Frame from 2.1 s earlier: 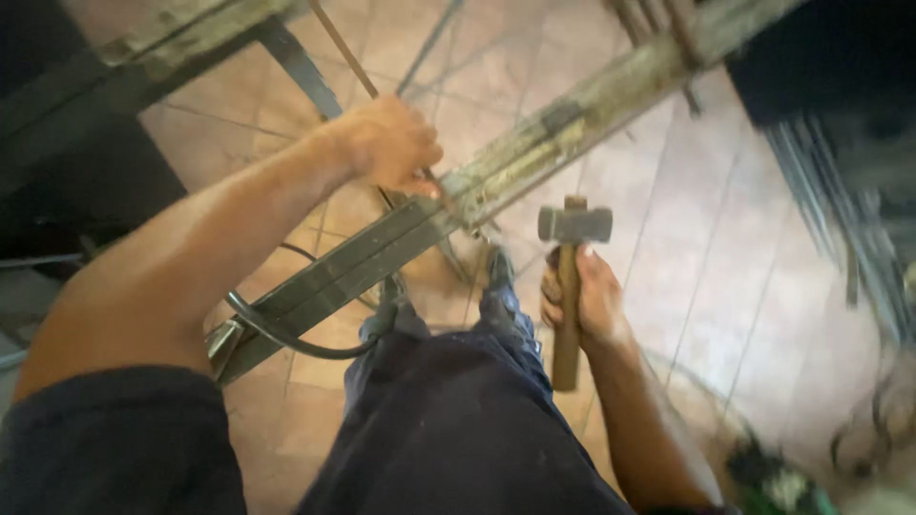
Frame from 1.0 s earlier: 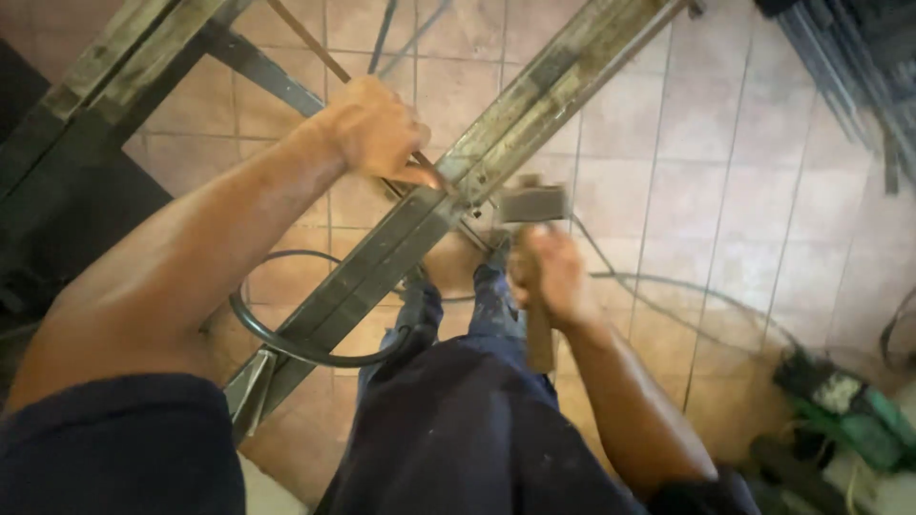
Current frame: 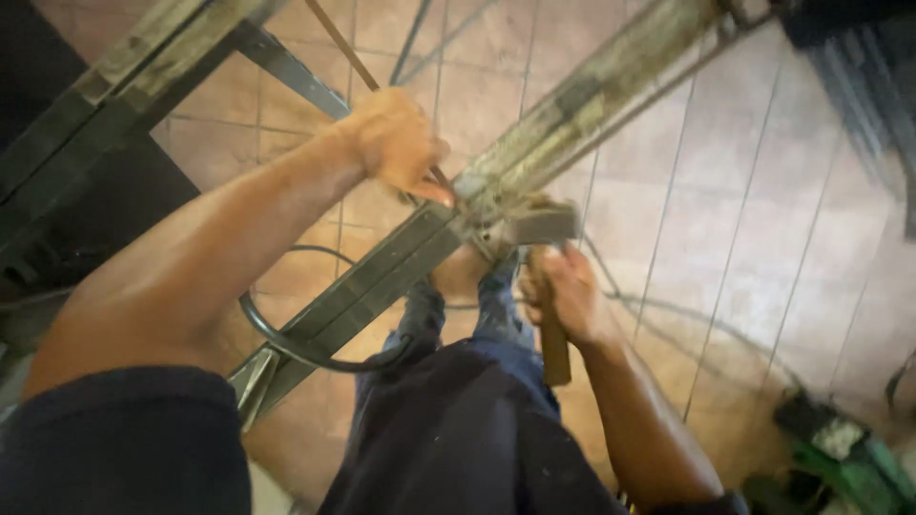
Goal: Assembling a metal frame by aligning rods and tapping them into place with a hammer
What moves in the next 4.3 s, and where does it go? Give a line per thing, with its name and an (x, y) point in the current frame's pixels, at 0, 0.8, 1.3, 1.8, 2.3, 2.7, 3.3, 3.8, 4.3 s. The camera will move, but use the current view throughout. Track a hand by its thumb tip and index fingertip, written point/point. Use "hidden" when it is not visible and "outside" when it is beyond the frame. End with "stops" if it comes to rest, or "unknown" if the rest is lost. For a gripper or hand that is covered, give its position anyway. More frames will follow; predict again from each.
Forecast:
wooden-handled club hammer: (544, 257) (632, 294) (725, 273) (688, 291) (659, 296) (656, 265) (659, 256) (685, 238) (609, 243)
rusty rectangular metal rod frame: (522, 50) (524, 2) outside outside outside outside outside outside outside
left hand: (446, 214)/(393, 171) (549, 208)/(514, 138) (702, 157)/(651, 66) (668, 130)/(612, 45) (540, 132)/(512, 62) (461, 129)/(449, 78) outside outside/(401, 37) outside/(473, 35)
right hand: (535, 251)/(541, 268) (610, 298)/(610, 281) (699, 286)/(695, 262) (661, 296)/(663, 275) (634, 299)/(638, 280) (627, 271)/(632, 251) (633, 267)/(636, 250) (672, 260)/(662, 263) (603, 257)/(597, 259)

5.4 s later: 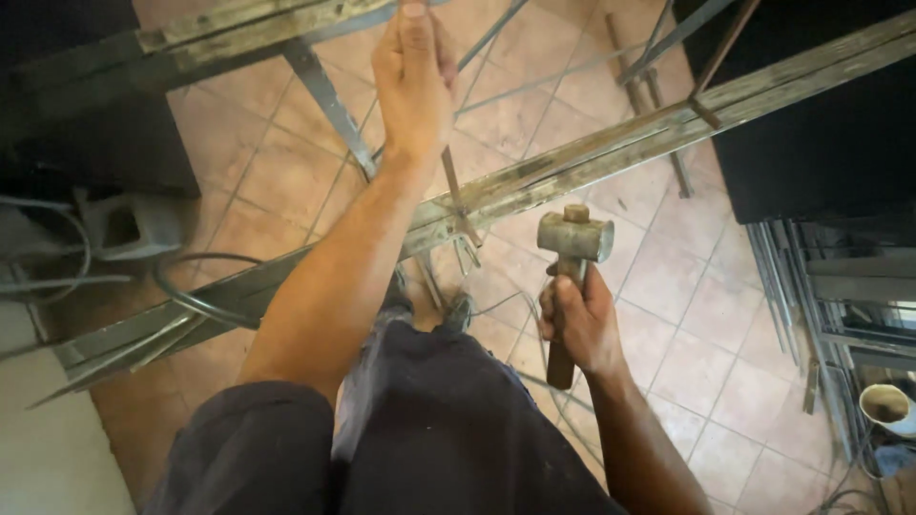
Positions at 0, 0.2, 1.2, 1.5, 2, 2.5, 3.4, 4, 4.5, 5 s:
wooden-handled club hammer: (571, 267) (582, 284) (556, 347) (570, 343) (596, 342) (592, 342) (596, 346) (612, 349) (592, 357) (554, 298)
rusty rectangular metal rod frame: (587, 64) (591, 56) (584, 34) (593, 39) (596, 39) (599, 36) (604, 33) (599, 42) (503, 99) (480, 71)
left hand: (407, 1)/(437, 56) outside/(427, 38) (496, 47)/(512, 31) (507, 66)/(527, 60) (511, 70)/(523, 66) (520, 57)/(530, 52) (524, 55)/(545, 35) (508, 75)/(535, 50) (400, 119)/(408, 138) (368, 102)/(377, 101)
right hand: (562, 273)/(553, 277) (571, 292)/(566, 296) (527, 348)/(539, 337) (541, 343)/(553, 336) (566, 345)/(576, 332) (564, 346)/(573, 333) (567, 350)/(576, 339) (580, 356)/(590, 340) (561, 364)/(571, 345) (522, 310)/(530, 292)

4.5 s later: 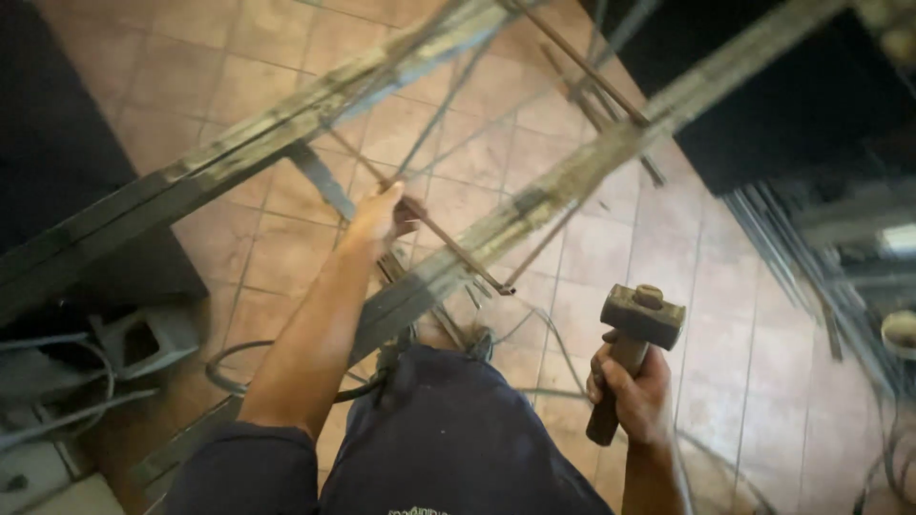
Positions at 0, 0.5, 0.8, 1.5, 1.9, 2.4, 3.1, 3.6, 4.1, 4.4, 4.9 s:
wooden-handled club hammer: (631, 345) (581, 300) (613, 260) (689, 228) (688, 214) (608, 212) (582, 204) (589, 188) (595, 209) (594, 220) (706, 145)
rusty rectangular metal rod frame: (487, 143) (462, 125) (468, 112) outside (582, 27) (484, 113) (470, 134) (471, 118) stops
left hand: (400, 182)/(411, 196) (370, 175)/(377, 171) (361, 204)/(348, 160) (407, 34)/(417, 55) (376, 69)/(398, 111) (336, 126)/(349, 148) (338, 135)/(351, 153) (343, 137)/(353, 148) (367, 171)/(338, 162) (434, 176)/(432, 153) (626, 140)/(632, 126)
right hand: (606, 359)/(609, 339) (558, 319)/(560, 301) (591, 283)/(596, 272) (667, 253)/(660, 238) (651, 226)/(632, 211) (587, 228)/(569, 215) (560, 217)/(557, 201) (565, 205)/(560, 188) (571, 229)/(564, 237) (577, 235)/(574, 243) (701, 164)/(693, 142)

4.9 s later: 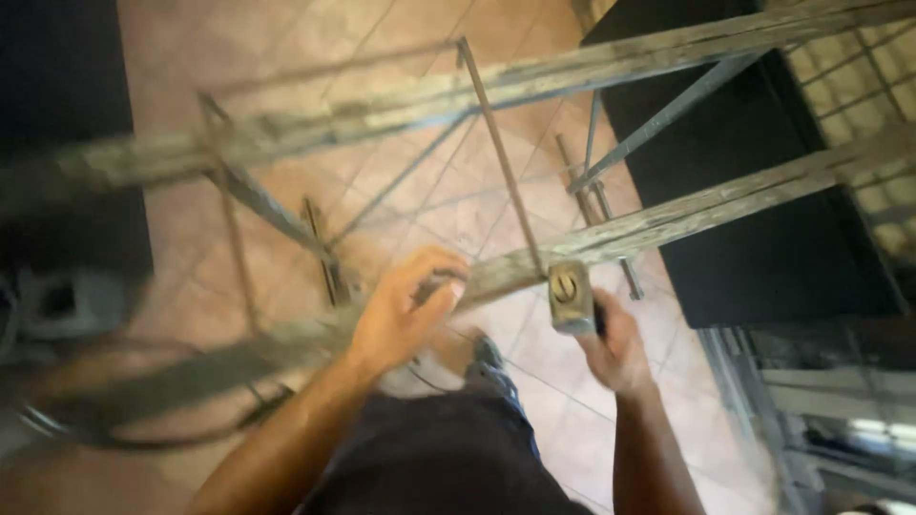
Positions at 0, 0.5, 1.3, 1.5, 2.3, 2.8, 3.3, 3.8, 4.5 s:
wooden-handled club hammer: (581, 308) (616, 258) (612, 240) (629, 250) stops
left hand: (457, 286)/(468, 274) (559, 282)/(569, 275) (534, 325)/(538, 315) (519, 336)/(523, 326) outside outside outside outside outside
right hand: (575, 324)/(577, 299) (628, 268)/(629, 241) (630, 253)/(632, 221) (623, 280)/(609, 274) (525, 501)/(509, 479) outside outside outside outside

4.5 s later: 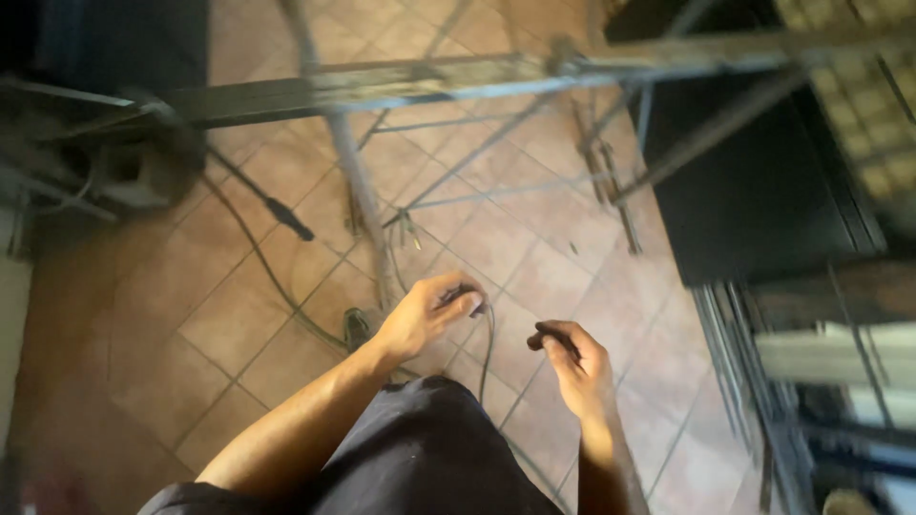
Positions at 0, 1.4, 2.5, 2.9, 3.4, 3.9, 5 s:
rusty rectangular metal rod frame: (422, 36) (422, 36) (422, 36) (433, 18) stops
left hand: (475, 300)/(484, 296) (279, 76)/(287, 78) (300, 69)/(303, 71) (300, 66)/(315, 73) (303, 57)/(318, 69) (302, 48)/(312, 66) (308, 67)/(321, 86)
right hand: (543, 338)/(536, 326) (370, 103)/(368, 99) (329, 61)/(342, 55) (328, 51)/(341, 48) (327, 41)/(341, 39) (325, 40)/(346, 43) (325, 48)/(343, 47)

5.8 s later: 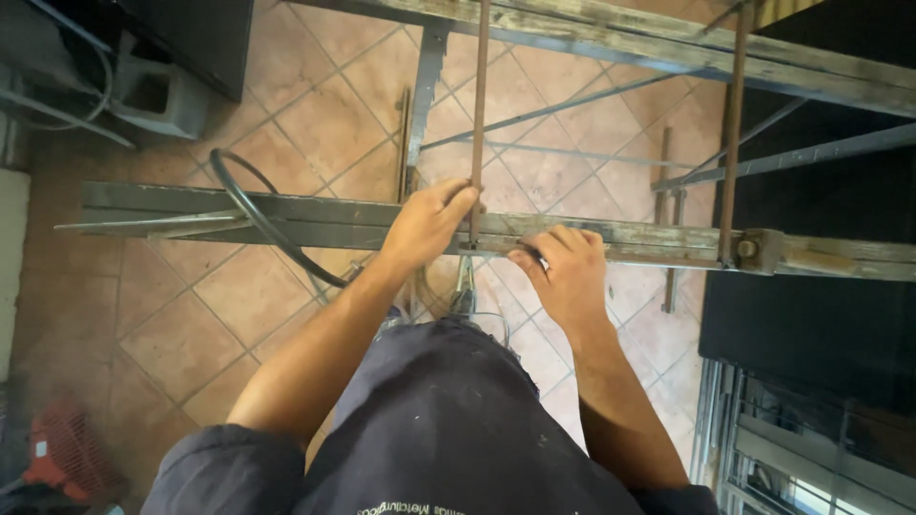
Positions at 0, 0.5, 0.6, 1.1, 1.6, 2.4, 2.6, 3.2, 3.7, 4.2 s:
rusty rectangular metal rod frame: (604, 117) (702, 49) (715, 33) (834, 86) (913, 65) outside (881, 163) (622, 162) (538, 169) (557, 129)
left hand: (473, 191)/(481, 186) (506, 196)/(524, 187) (518, 209)/(535, 196) (670, 287)/(676, 271) (722, 284)/(709, 274) (711, 282)/(716, 268) (703, 293)/(699, 283) (441, 205)/(460, 145) (394, 215)/(397, 174) (414, 171)/(414, 142)
right hand: (508, 256)/(526, 247) (642, 188)/(648, 193) (677, 186)/(668, 191) outside outside outside outside (584, 310)/(591, 286) (748, 242)/(778, 219) (687, 202)/(688, 187)

